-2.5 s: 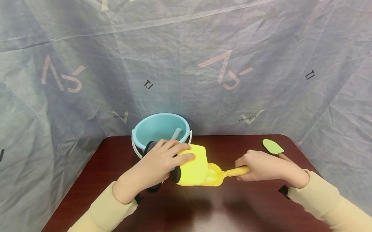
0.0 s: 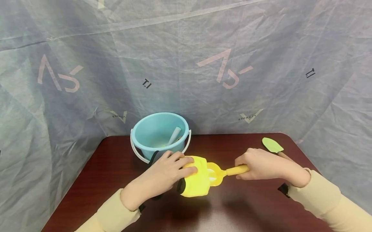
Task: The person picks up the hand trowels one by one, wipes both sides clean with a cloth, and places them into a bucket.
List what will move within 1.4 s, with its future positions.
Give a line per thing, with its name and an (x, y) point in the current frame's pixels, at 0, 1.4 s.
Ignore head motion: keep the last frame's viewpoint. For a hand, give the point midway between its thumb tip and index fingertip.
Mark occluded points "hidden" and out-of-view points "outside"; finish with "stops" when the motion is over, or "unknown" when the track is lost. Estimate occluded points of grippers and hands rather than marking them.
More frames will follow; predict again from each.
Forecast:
yellow and black cloth: (187, 176) (167, 178)
left hand: (188, 172) (163, 175)

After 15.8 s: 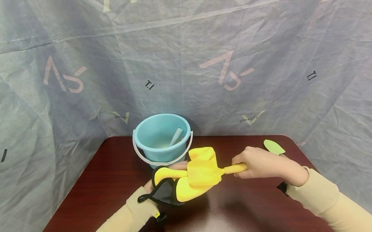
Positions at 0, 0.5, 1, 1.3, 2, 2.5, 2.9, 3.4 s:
yellow plastic shovel: (214, 173) (215, 172) (216, 170) (217, 170) (218, 169) (218, 170) (219, 168) (220, 161)
yellow and black cloth: hidden hidden hidden (168, 179) (162, 180) (158, 180) (154, 177) (158, 169)

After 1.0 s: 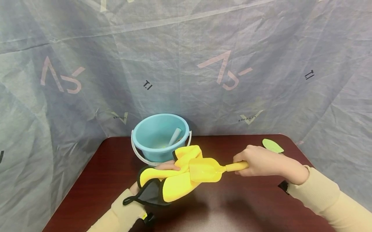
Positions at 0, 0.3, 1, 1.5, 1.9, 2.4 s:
yellow plastic shovel: (215, 170) (215, 169) (217, 169) (217, 170) (218, 168) (218, 161)
yellow and black cloth: hidden (166, 179) (160, 180) (156, 181) (152, 178) (157, 169)

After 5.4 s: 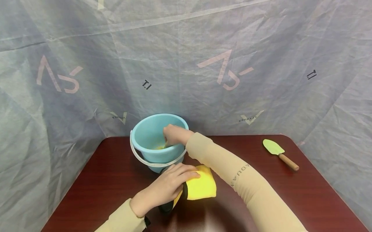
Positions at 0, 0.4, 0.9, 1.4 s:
yellow and black cloth: (192, 185) (191, 184) (188, 183) (184, 181)
left hand: (189, 178) (188, 177) (185, 176) (181, 174)
right hand: (169, 144) (168, 145) (176, 140) (201, 135)

